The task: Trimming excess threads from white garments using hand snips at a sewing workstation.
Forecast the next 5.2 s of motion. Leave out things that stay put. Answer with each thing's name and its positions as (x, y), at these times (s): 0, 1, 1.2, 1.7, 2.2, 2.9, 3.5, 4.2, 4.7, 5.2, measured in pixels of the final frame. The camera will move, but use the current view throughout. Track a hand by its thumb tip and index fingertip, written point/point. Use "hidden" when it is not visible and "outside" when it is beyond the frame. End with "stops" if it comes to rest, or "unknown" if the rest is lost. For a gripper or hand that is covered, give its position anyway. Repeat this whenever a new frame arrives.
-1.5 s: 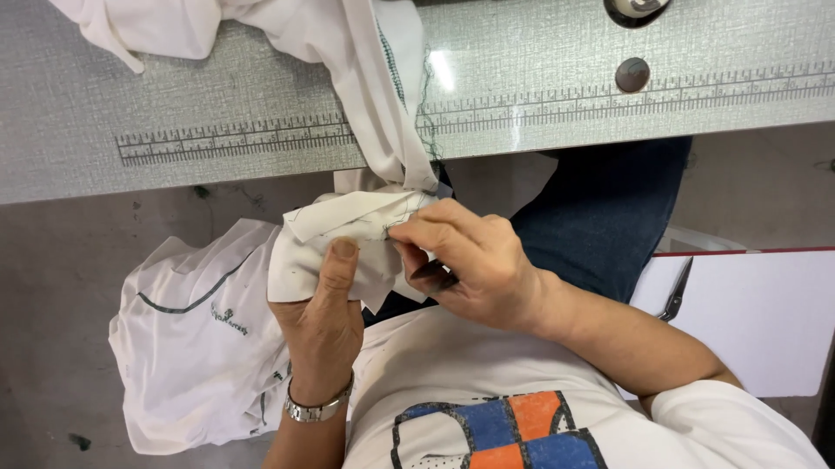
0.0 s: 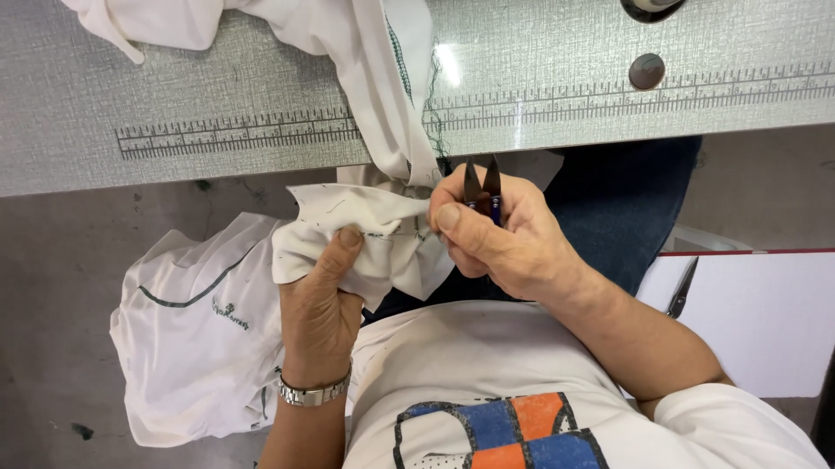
black thread snips: (483, 198) (543, 173) (594, 186) (495, 260) (446, 247) (413, 250) (450, 223) (458, 237) (432, 267) (497, 232)
white fabric piece with green thread remnants: (365, 237) (358, 237) (357, 237) (335, 242) (324, 239) (329, 236) (332, 236) (368, 260) (338, 244) (356, 252)
left hand: (352, 228)/(341, 224) (313, 229)/(309, 226) (311, 232)/(305, 220) (304, 244)/(299, 235) (335, 238)/(323, 209) (357, 249)/(326, 204) (353, 243)/(334, 203) (352, 245)/(359, 221) (361, 245)/(361, 213) (381, 244)/(387, 242)
right hand: (441, 208)/(436, 218) (488, 198)/(483, 204) (520, 209)/(526, 215) (433, 252)/(429, 250) (410, 253)/(403, 258) (395, 256)/(386, 243) (407, 242)/(402, 200) (452, 246)/(422, 226) (398, 262)/(394, 241) (435, 256)/(434, 268)

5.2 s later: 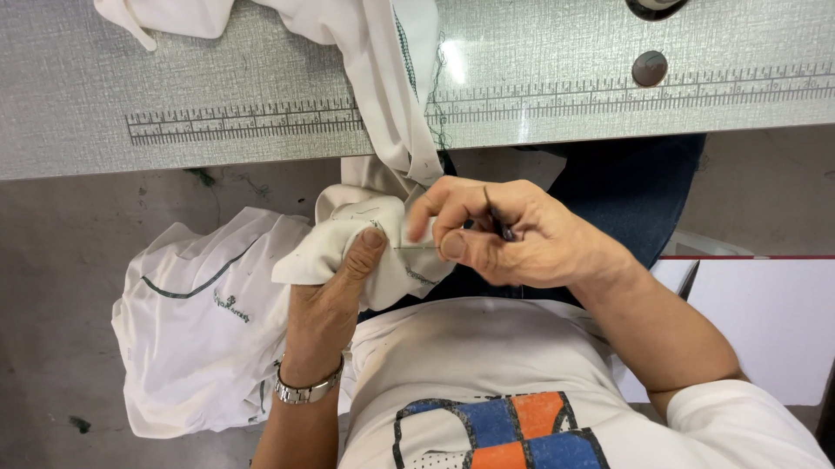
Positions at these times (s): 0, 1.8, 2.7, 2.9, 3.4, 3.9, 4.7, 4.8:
black thread snips: (498, 221) hidden (626, 218) (682, 197) (468, 230) (357, 248) (385, 215) (394, 208)
white fabric piece with green thread remnants: (359, 241) (126, 240) (283, 244) (321, 246) (244, 263) (218, 299) (308, 266) (300, 263)
left hand: (383, 234)/(390, 233) (28, 220)/(47, 213) (253, 227)/(269, 207) (296, 229)/(304, 215) (175, 242)/(187, 257) (139, 281)/(167, 235) (336, 298)/(337, 256) (289, 281)/(300, 240)
right hand: (436, 243)/(435, 256) (727, 238)/(714, 229) (574, 267)/(544, 293) (661, 252)/(618, 292) (735, 221)/(698, 201) (330, 309)/(323, 312) (365, 246)/(359, 256) (359, 245)/(363, 247)

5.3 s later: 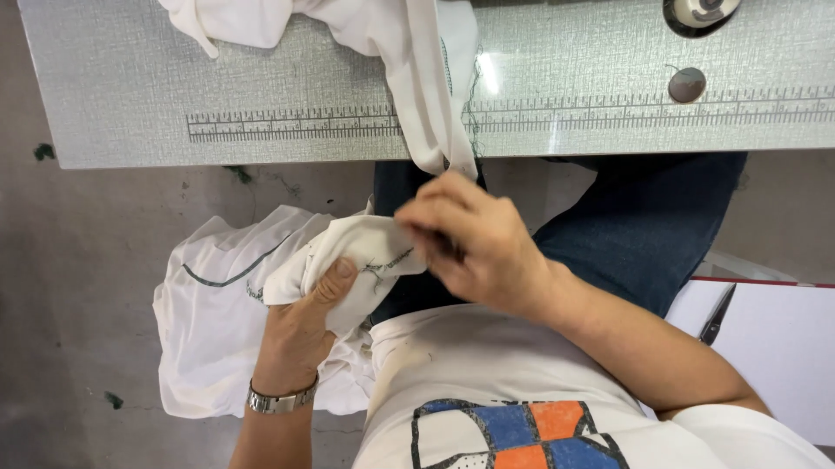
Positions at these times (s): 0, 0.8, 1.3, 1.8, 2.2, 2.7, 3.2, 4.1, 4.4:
black thread snips: (446, 244) (555, 223) (427, 271) (437, 263) (465, 234) (517, 240) (435, 289) (442, 269) (445, 268)
white fabric piece with green thread remnants: (350, 261) (331, 270) (354, 247) (362, 246) (373, 246) (371, 242) (364, 255) stops
left hand: (363, 267)/(362, 265) (346, 326)/(318, 277) (347, 249)/(359, 224) (349, 300)/(372, 255) (381, 248)/(395, 224) (360, 247)/(362, 228) (410, 270)/(384, 230) (375, 271)/(367, 243) (395, 271)/(384, 240)
right hand: (409, 231)/(399, 223) (534, 202)/(535, 214) (433, 279)/(411, 260) (422, 274)/(417, 251) (449, 240)/(443, 238) (470, 235)/(468, 240) (420, 259)/(416, 250) (429, 276)/(428, 256) (431, 275)/(435, 256)

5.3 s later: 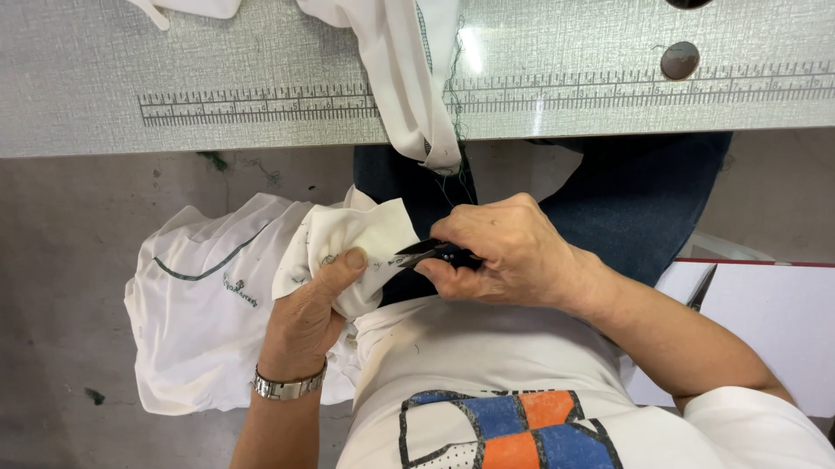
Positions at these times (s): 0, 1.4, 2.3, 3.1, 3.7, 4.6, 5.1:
black thread snips: (437, 253) (439, 243) (516, 230) (442, 301) (486, 242) (376, 354) (398, 318)
white fabric piece with green thread remnants: (346, 245) (350, 245) (345, 253) (343, 249) (318, 265) (330, 243) (303, 239)
left hand: (356, 262)/(350, 239) (373, 255)/(367, 230) (354, 261)/(349, 236) (362, 252)/(351, 224) (338, 280)/(318, 242) (296, 265)/(355, 243) (323, 247)/(305, 218)
right hand: (419, 262)/(434, 246) (430, 247)/(447, 243) (476, 193)/(470, 203) (420, 269)/(412, 256) (417, 251)/(415, 211) (347, 307)/(369, 306) (376, 305)/(350, 281)

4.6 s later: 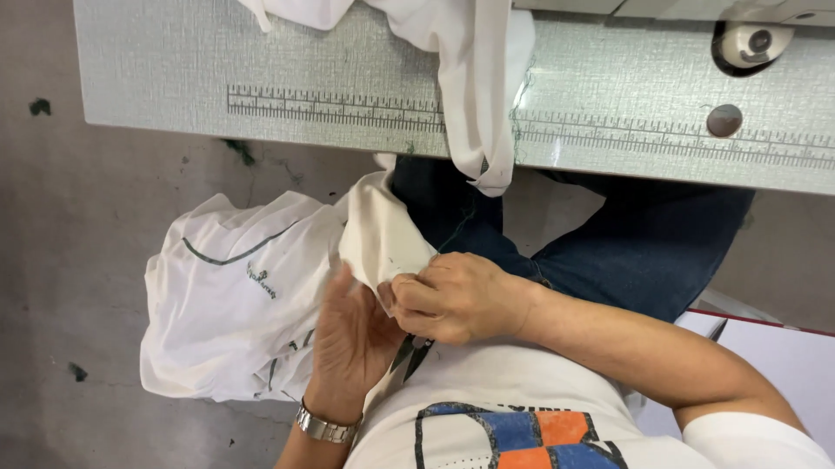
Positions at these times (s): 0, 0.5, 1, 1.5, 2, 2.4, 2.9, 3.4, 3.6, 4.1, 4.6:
black thread snips: (412, 352) (442, 318) (449, 264) (463, 256) (501, 244) (443, 272) (499, 170) (323, 202) (379, 174) (602, 229) (751, 266)
white fabric piece with green thread remnants: (382, 241) (357, 234) (376, 226) (376, 222) (381, 228) (382, 231) (291, 274) (182, 290) (164, 278) hidden hidden
left hand: (335, 260)/(390, 247) (374, 244)/(360, 215) (403, 260)/(385, 243) (403, 250)/(382, 227) (408, 252)/(386, 227) (412, 275)/(401, 259) (188, 266)/(231, 257) outside outside (85, 302)/(51, 278) (532, 206)/(464, 159)
right hand: (391, 303)/(409, 306) (425, 303)/(399, 279) (420, 247)/(414, 245) (429, 245)/(427, 242) (457, 230)/(457, 232) (421, 249)/(424, 247) (434, 180)/(401, 169) (317, 270)/(357, 265) (336, 218)/(373, 231) (272, 414)/(257, 403) (774, 272)/(723, 227)

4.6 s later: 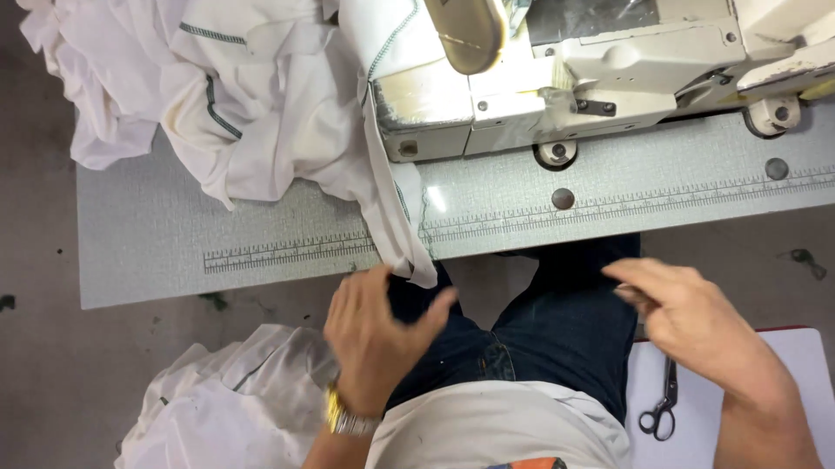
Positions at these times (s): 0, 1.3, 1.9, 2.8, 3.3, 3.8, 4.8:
black thread snips: (634, 297) (487, 282) (530, 222) (507, 244) stops
white garment with green seam: (381, 195) (388, 203) (416, 209) (421, 211) (420, 211) (419, 209) (422, 219)
left hand: (453, 294)/(395, 271) (398, 289)/(429, 213) (465, 234)/(453, 250) (461, 222)/(470, 217) (452, 217)/(453, 229) (456, 220)/(448, 235) (462, 225)/(463, 231)
right hand: (650, 298)/(604, 272) (464, 271)/(452, 247) (475, 227)/(473, 220) (486, 244)/(478, 231) (482, 234)/(468, 231) (479, 235)/(475, 232) (481, 237)/(479, 237)

